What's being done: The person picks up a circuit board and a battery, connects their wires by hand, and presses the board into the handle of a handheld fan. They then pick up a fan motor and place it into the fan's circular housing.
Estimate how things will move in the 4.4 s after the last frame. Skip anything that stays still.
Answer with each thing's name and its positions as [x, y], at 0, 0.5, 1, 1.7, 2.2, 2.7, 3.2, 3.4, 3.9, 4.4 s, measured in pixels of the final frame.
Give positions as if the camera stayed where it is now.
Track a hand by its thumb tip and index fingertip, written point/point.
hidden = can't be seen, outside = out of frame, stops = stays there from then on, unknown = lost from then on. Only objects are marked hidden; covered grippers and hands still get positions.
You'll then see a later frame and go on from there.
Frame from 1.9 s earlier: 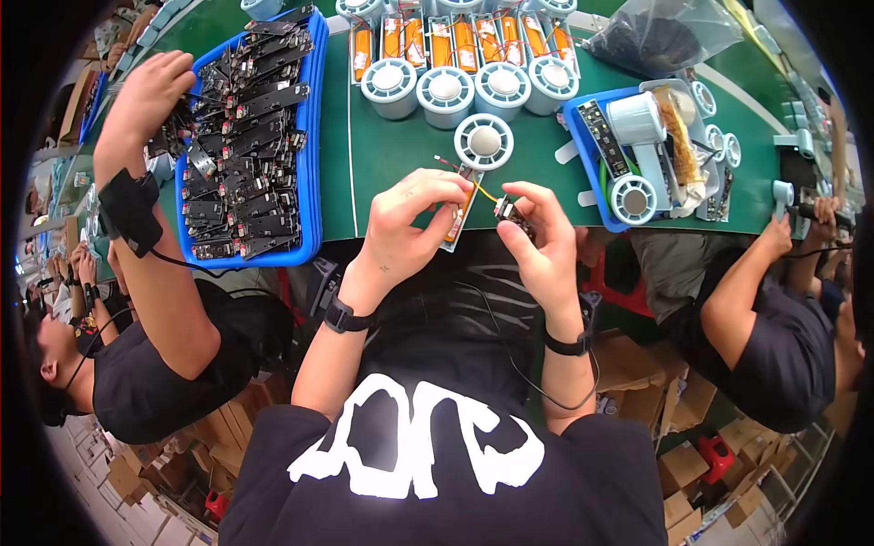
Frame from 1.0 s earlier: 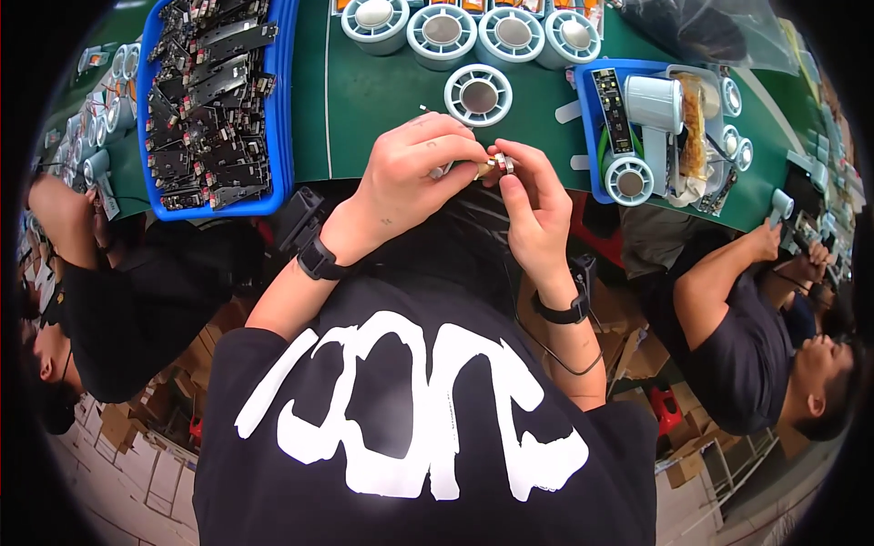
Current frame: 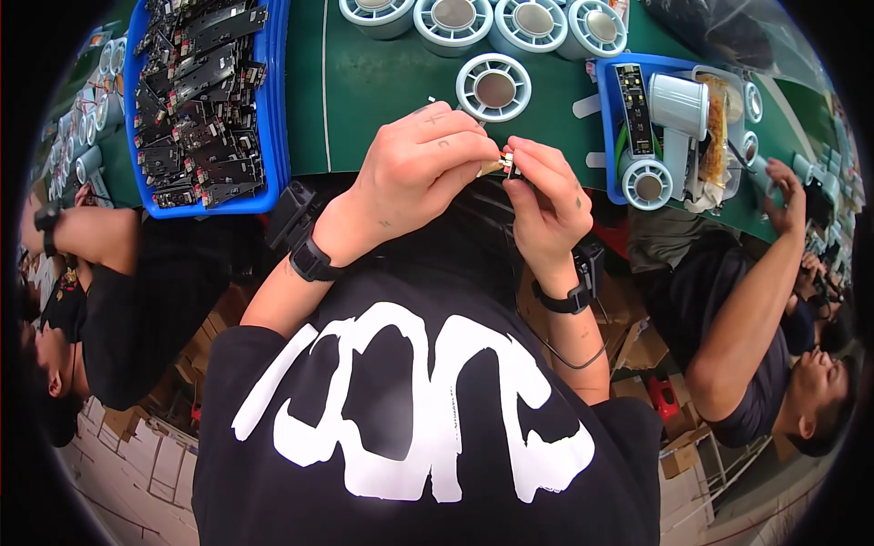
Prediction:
black circuit board: [511, 165] [510, 167] [516, 166] [515, 163] [516, 166] [508, 171] [532, 148] [520, 157] stops
left hand: [479, 162]/[489, 151] [485, 163]/[490, 149] [481, 166]/[494, 156] [490, 163]/[493, 158] [491, 150]/[507, 146] [453, 153]/[455, 136] [452, 141]/[458, 125] [468, 150]/[481, 143] [484, 157]/[496, 146] [490, 156]/[490, 145]
right hand: [502, 173]/[512, 150] [499, 177]/[517, 145] [505, 181]/[524, 156] [500, 175]/[517, 156] [503, 177]/[514, 156] [501, 181]/[507, 160] [524, 162]/[531, 138] [507, 168]/[530, 145] [499, 160]/[526, 130] [513, 168]/[537, 136]

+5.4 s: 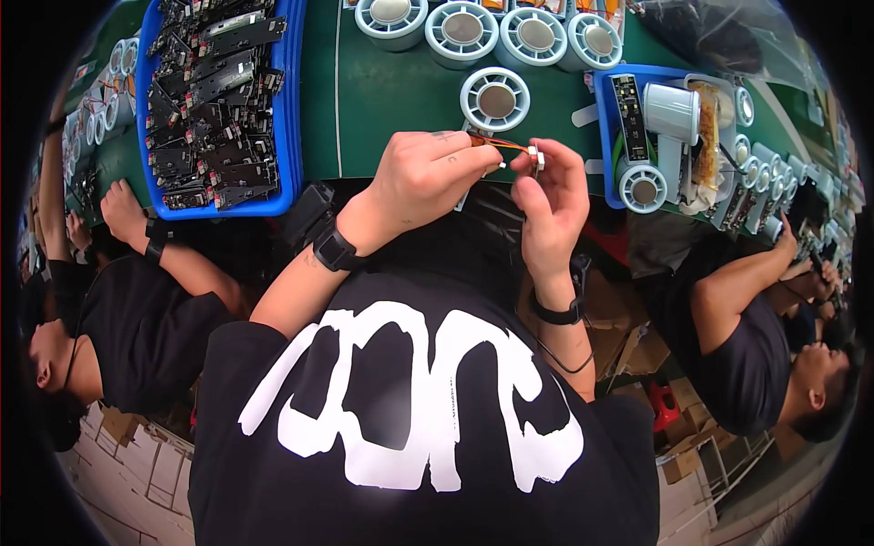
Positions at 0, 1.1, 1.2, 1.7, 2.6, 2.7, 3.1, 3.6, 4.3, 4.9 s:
black circuit board: [537, 161] [514, 160] [512, 161] [515, 166] [512, 173] [510, 178] [508, 194] [503, 168] [507, 154] [499, 154]
left hand: [486, 166]/[492, 155] [493, 154]/[496, 153] [492, 153]/[495, 151] [494, 162]/[503, 147] [467, 164]/[472, 138] [465, 161]/[474, 137] [457, 150]/[472, 134] [468, 144]/[474, 131] [445, 175]/[475, 144] [450, 176]/[481, 136]
right hand: [512, 172]/[529, 137] [502, 176]/[518, 148] [504, 177]/[514, 146] [511, 179]/[515, 146] [511, 174]/[502, 152] [511, 170]/[499, 156] [513, 162]/[498, 158] [503, 166]/[500, 155] [503, 160]/[505, 149] [490, 164]/[499, 148]

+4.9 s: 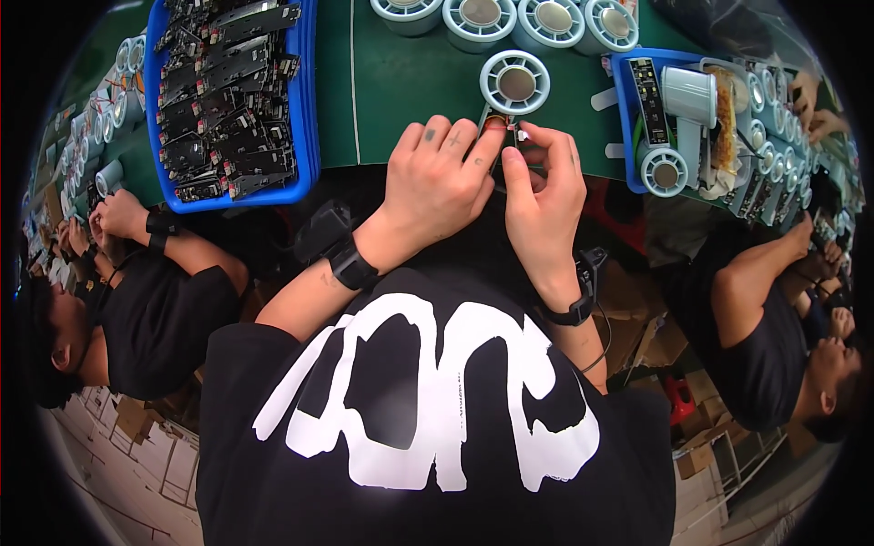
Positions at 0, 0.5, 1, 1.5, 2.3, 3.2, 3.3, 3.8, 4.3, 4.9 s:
light blue handheld fan: [508, 106] [500, 108] [494, 108] [499, 106] [496, 108] [472, 114] [475, 116] [471, 121] [461, 124] hidden
black circuit board: [519, 139] [519, 142] [505, 136] [501, 137] [500, 135] [474, 153] [465, 161] [447, 172] [446, 158] hidden
left hand: [469, 162]/[500, 121] [467, 158]/[494, 121] [459, 170]/[493, 132] [476, 163]/[499, 117] [460, 149]/[502, 119] [467, 153]/[492, 113] [465, 157]/[489, 114] [469, 165]/[502, 124] [462, 168]/[491, 141] [395, 197]/[422, 183]
right hand: [510, 149]/[518, 133] [512, 149]/[513, 141] [518, 137]/[524, 127] [520, 141]/[529, 123] [522, 144]/[527, 123] [509, 141]/[525, 117] [505, 139]/[523, 116] [504, 136]/[525, 115] [504, 147]/[525, 125] unknown

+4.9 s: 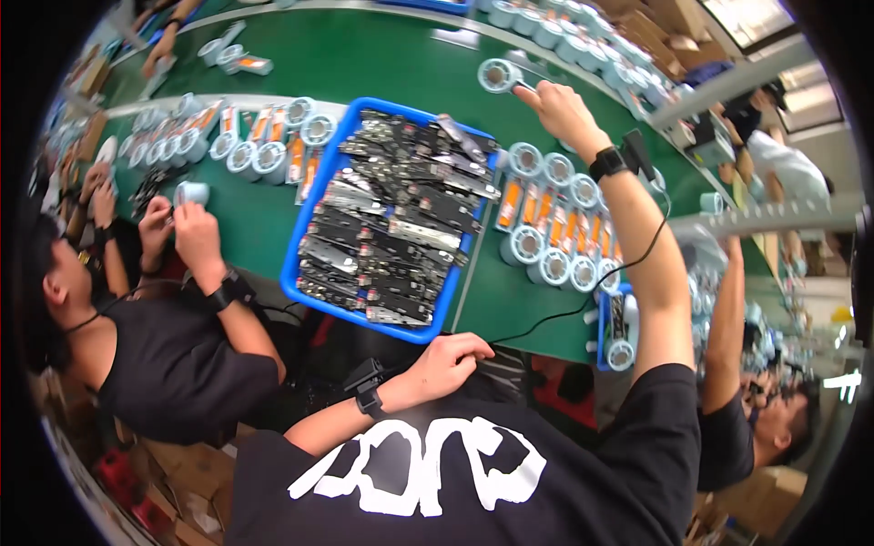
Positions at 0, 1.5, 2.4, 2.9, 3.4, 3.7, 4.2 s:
light blue handheld fan: [511, 82] [529, 111] [529, 111] [529, 111] [529, 111] hidden hidden
black circuit board: [526, 89] [544, 131] [544, 131] [544, 131] [544, 131] hidden hidden
light blue handheld fan: [518, 182] [527, 152] [472, 293] [481, 291] stops
black circuit board: hidden hidden hidden [459, 204] [474, 306] [466, 327] [452, 359]
left hand: [468, 358]/[488, 353] [481, 446]/[464, 447] [509, 430]/[511, 427] [445, 379]/[455, 379] [450, 298]/[455, 269] [452, 322]/[448, 295] [456, 358]/[455, 330]
right hand: [523, 91]/[543, 96] [527, 145]/[540, 123] [479, 277]/[491, 243] [488, 232]/[489, 216] [493, 333]/[482, 329] [477, 351]/[479, 342] [475, 344]/[480, 330]

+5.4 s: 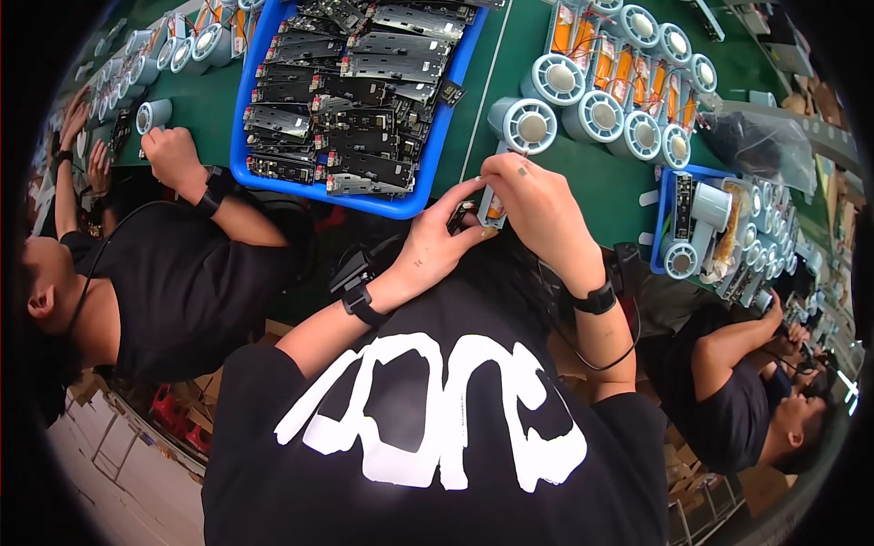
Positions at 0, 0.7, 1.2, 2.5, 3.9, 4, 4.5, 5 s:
black circuit board: [460, 217] [463, 186] [461, 190] [478, 200] [539, 192] [540, 189] [533, 198] [541, 180]
left hand: [485, 229]/[480, 184] [459, 193]/[468, 163] [462, 195]/[468, 167] [482, 202]/[483, 184] [499, 161]/[512, 152] [498, 165]/[511, 156] [510, 162]/[521, 144] [500, 177]/[521, 164]
right hand: [494, 186]/[486, 173] [487, 181]/[488, 173] [483, 181]/[488, 175] [516, 199]/[508, 188] [534, 192]/[546, 161] [533, 187]/[542, 161] [530, 193]/[534, 170] [540, 186]/[538, 159]

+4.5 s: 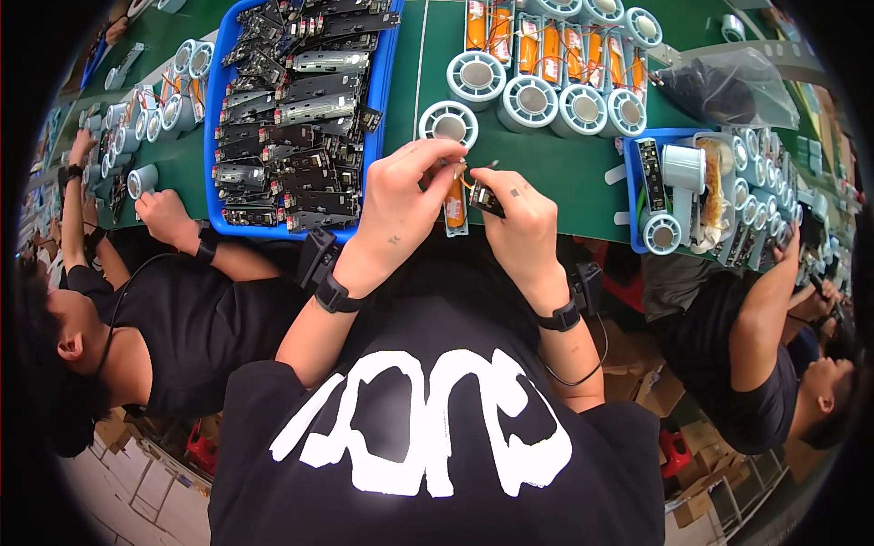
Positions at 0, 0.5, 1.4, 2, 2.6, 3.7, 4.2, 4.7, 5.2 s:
black circuit board: [486, 201] [490, 181] [510, 156] [502, 159] [503, 173] [496, 183] [496, 182] [503, 175] [495, 182]
left hand: [452, 170]/[459, 150] [447, 187]/[463, 170] [440, 186]/[437, 183] [481, 189]/[481, 181] [476, 181]/[478, 171] [474, 188]/[476, 173] [475, 186]/[482, 168] [459, 190]/[459, 176] [462, 187]/[465, 177]
right hand: [484, 197]/[480, 173] [491, 187]/[481, 160] [491, 155]/[494, 142] [487, 168]/[479, 160] [499, 183]/[492, 155] [492, 194]/[483, 160] [499, 190]/[482, 165] [497, 182]/[489, 158] [474, 188]/[475, 172]

